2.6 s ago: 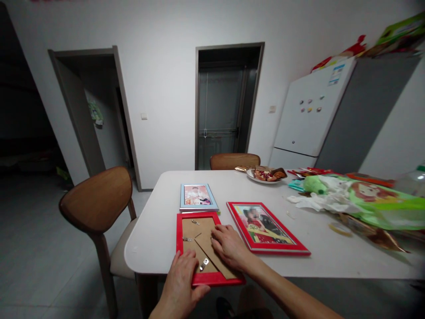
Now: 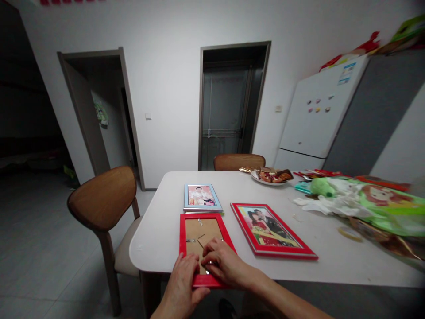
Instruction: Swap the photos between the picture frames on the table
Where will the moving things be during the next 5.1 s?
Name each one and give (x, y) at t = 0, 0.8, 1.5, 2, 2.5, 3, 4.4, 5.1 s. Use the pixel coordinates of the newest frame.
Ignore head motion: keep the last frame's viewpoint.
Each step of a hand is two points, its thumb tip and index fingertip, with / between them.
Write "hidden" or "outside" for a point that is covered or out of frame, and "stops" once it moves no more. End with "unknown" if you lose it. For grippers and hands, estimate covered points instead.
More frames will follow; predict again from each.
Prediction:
red picture frame: (205, 247) (207, 248) (208, 234) (198, 243) (207, 244) (259, 218) (266, 223) (266, 223)
light blue picture frame: (201, 197) (201, 197) (201, 197) (201, 197) (201, 197) (201, 197) hidden (195, 229)
brown backing board with stand: (204, 242) (204, 242) (209, 232) hidden hidden hidden hidden hidden
left hand: (202, 289)/(202, 259) (201, 292)/(201, 259) (203, 272)/(205, 248) (183, 250)/(172, 234) (192, 275)/(184, 254) (249, 247)/(242, 225) unknown
right hand: (207, 264)/(202, 270) (216, 273)/(208, 278) (231, 239)/(226, 232) (217, 241)/(222, 228) (227, 245)/(224, 226) (281, 217)/(269, 201) (237, 247)/(230, 232) (225, 246)/(223, 226)

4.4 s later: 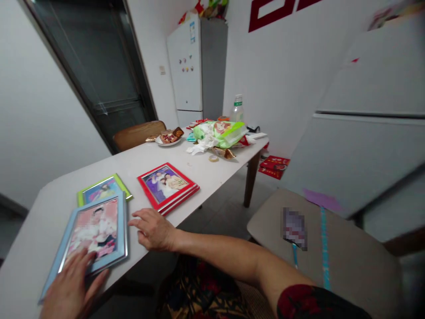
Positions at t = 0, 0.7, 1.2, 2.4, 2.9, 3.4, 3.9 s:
light blue picture frame: hidden (11, 302) (91, 292) (74, 306) (75, 309) (69, 314) (57, 318)
brown backing board with stand: hidden (49, 278) (107, 272) (105, 275) (105, 275) (105, 275) (87, 285)
right hand: (140, 235)/(129, 226) (106, 260)/(103, 235) (118, 284)/(105, 269) (90, 277)/(92, 274) (127, 237)/(128, 240) (108, 239)/(111, 234) (117, 273)/(109, 256)

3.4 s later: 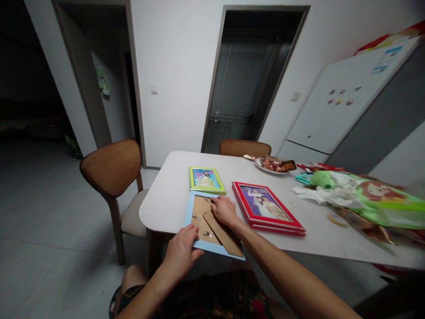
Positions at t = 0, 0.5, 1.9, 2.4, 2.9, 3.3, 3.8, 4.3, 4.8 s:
light blue picture frame: (212, 224) (211, 222) (223, 216) (215, 222) stops
brown backing board with stand: (211, 222) (210, 219) (165, 211) stops
pink couple photo with cream back: hidden hidden (215, 207) (183, 210) (184, 215) (183, 210) (201, 206) (212, 217) (211, 218)
left hand: (199, 252)/(203, 231) (202, 250)/(204, 237) (222, 228)/(220, 207) (170, 216)/(169, 207) (176, 229)/(173, 216) (189, 234)/(191, 213) (189, 211)/(187, 202) (204, 244)/(203, 226) (206, 243)/(206, 233)
right hand: (213, 203)/(211, 201) (216, 227)/(212, 214) (230, 210)/(232, 193) (232, 221)/(232, 212) (226, 220)/(226, 210) (197, 211)/(198, 194) (214, 206)/(211, 195) (224, 209)/(220, 201) (220, 213)/(222, 210)

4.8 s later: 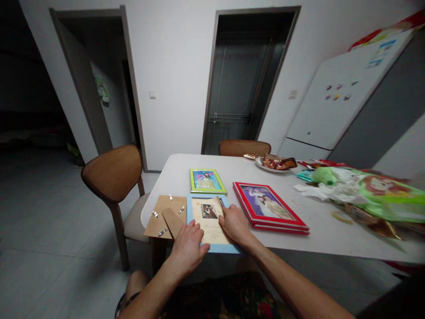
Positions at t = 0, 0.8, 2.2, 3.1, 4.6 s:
brown backing board with stand: (167, 216) (171, 213) (206, 219) stops
left hand: (208, 246)/(208, 236) (164, 236)/(163, 221) (206, 256)/(205, 242) (203, 252)/(204, 240) (204, 261)/(204, 236)
right hand: (221, 215)/(223, 212) (180, 233)/(176, 214) (218, 214)/(218, 215) (212, 245)/(204, 241) (201, 201)/(202, 204)

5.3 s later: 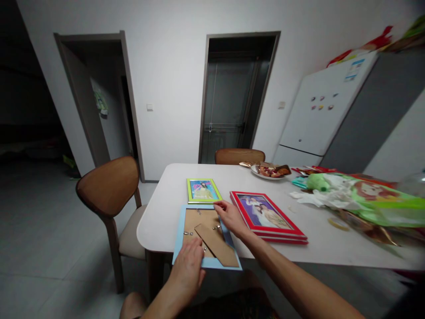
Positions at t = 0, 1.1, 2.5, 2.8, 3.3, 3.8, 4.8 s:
light blue picture frame: (205, 236) (265, 209) stops
lime green picture frame: (203, 191) (203, 191) (205, 209) (200, 226) (203, 230) stops
blue photo of woman in gown: (203, 190) (203, 190) (203, 208) hidden hidden hidden hidden
left hand: (200, 271)/(207, 249) (247, 229)/(245, 216) (208, 232)/(210, 216) (188, 230)/(175, 215) (187, 262)/(180, 241) (195, 265)/(198, 256) (194, 266)/(199, 257)
right hand: (215, 205)/(213, 206) (281, 204)/(278, 201) (232, 221)/(228, 212) (207, 229)/(204, 218) (208, 248)/(202, 234) (201, 246)/(198, 247) (199, 213)/(198, 211)

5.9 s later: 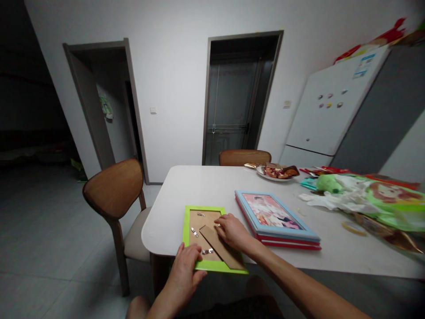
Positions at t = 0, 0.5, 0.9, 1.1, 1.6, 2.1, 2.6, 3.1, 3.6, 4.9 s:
lime green picture frame: (211, 237) (212, 234) (212, 234) (210, 233) (215, 231) (222, 225) (215, 235) stops
brown backing board with stand: (209, 236) (206, 228) (179, 222) (162, 228) (165, 231) (155, 229) stops
blue photo of woman in gown: hidden hidden (211, 231) (211, 231) (214, 229) (207, 212) (179, 231) (182, 233) (182, 225) (214, 232)
left hand: (200, 270)/(205, 260) (200, 257)/(199, 237) (166, 227)/(164, 217) (149, 233)/(148, 224) (158, 235)/(159, 225) (208, 233)/(213, 213) (162, 242)/(160, 230) (167, 248)/(166, 235) (176, 247)/(185, 227) (206, 263)/(205, 240)
right hand: (218, 227)/(216, 228) (212, 232)/(210, 227) (213, 223)/(211, 213) (227, 230)/(226, 218) (232, 225)/(231, 209) (226, 216)/(231, 199) (233, 231)/(230, 222) (211, 230)/(207, 219) (194, 218)/(191, 218) (225, 219)/(216, 213)

